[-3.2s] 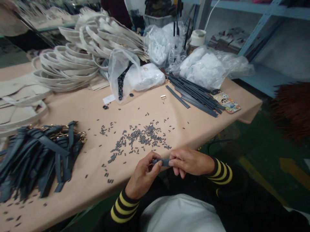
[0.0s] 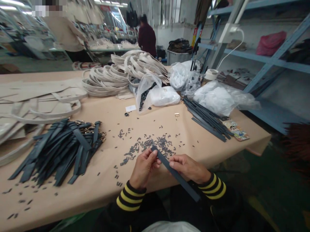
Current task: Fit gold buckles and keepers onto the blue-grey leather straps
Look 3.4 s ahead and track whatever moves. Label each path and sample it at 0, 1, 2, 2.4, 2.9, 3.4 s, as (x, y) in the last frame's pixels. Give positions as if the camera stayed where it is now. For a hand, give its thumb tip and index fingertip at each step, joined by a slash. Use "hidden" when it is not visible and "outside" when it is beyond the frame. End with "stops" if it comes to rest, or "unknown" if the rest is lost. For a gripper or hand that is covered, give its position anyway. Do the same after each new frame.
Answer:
blue-grey leather strap: (175, 173) (173, 156) (181, 142) (172, 140) (184, 153) (186, 151)
small dark keeper loop: (127, 115) (127, 115) (129, 115) (160, 143) (170, 154) (173, 152)
left hand: (158, 152)/(157, 155) (166, 158)/(166, 159) (130, 117)/(131, 117) (159, 142)/(159, 145) (172, 153)/(168, 155) (175, 154)/(170, 157)
right hand: (169, 164)/(169, 170) (169, 162)/(168, 163) (173, 142)/(173, 148) (170, 147)/(172, 154) (180, 159)/(182, 166) (183, 157)/(185, 163)

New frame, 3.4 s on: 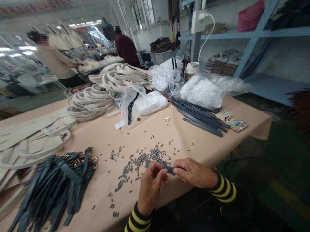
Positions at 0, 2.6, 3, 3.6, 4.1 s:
blue-grey leather strap: (170, 169) hidden (149, 205) (150, 209) (145, 203)
gold buckle: (167, 120) hidden hidden (146, 195) (162, 195)

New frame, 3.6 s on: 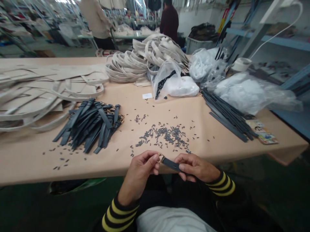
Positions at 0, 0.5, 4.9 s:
blue-grey leather strap: (171, 165) (167, 160) (164, 159)
gold buckle: (161, 158) (176, 163) (152, 155)
left hand: (160, 156)/(161, 158) (173, 160)/(171, 162) (159, 155)/(155, 159)
right hand: (180, 167)/(176, 168) (177, 164)/(177, 160) (167, 163)/(166, 164)

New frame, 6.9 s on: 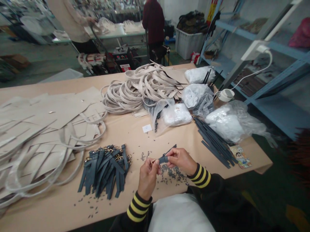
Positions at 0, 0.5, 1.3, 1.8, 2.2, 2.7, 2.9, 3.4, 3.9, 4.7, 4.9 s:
blue-grey leather strap: (165, 158) (161, 160) (147, 175) (147, 173) (150, 170) (154, 170) (155, 172) (139, 161) (135, 157) (129, 175) (128, 173)
gold buckle: (154, 162) (152, 165) hidden hidden (138, 175) (145, 172) (148, 175) (129, 149) hidden hidden hidden
small dark keeper loop: (163, 159) (160, 162) (151, 170) (145, 176) (152, 170) (152, 171) (144, 163) (132, 151) hidden hidden hidden
small dark keeper loop: hidden (157, 159) hidden hidden hidden (140, 171) (130, 164) (117, 156) hidden hidden hidden
bunch of buckled blue-grey straps: (104, 169) (104, 169) (104, 169) (104, 169) (104, 169) (104, 169) (104, 169) (109, 170) (115, 172) stops
left hand: (158, 161)/(158, 166) (156, 163)/(157, 167) (152, 175)/(151, 174) (144, 179)/(143, 182) (143, 171)/(142, 177) (151, 169)/(149, 175) (154, 172)/(152, 178) (86, 168)/(88, 169) (87, 162)/(88, 161) (82, 169)/(83, 174) (86, 161)/(86, 168)
right hand: (166, 158)/(166, 158) (162, 163)/(161, 160) unknown

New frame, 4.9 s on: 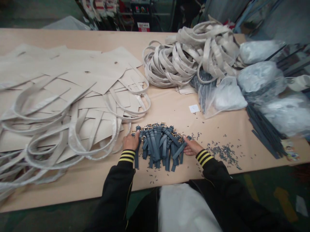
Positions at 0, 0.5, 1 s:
blue-grey leather strap: (180, 149) (178, 136) (177, 133)
bunch of buckled blue-grey straps: (159, 146) (163, 144) (166, 145)
left hand: (138, 131)/(134, 138) (157, 132)/(146, 130) (163, 136)/(152, 130)
right hand: (183, 136)/(183, 146) (173, 136)/(175, 135) (174, 132)/(176, 130)

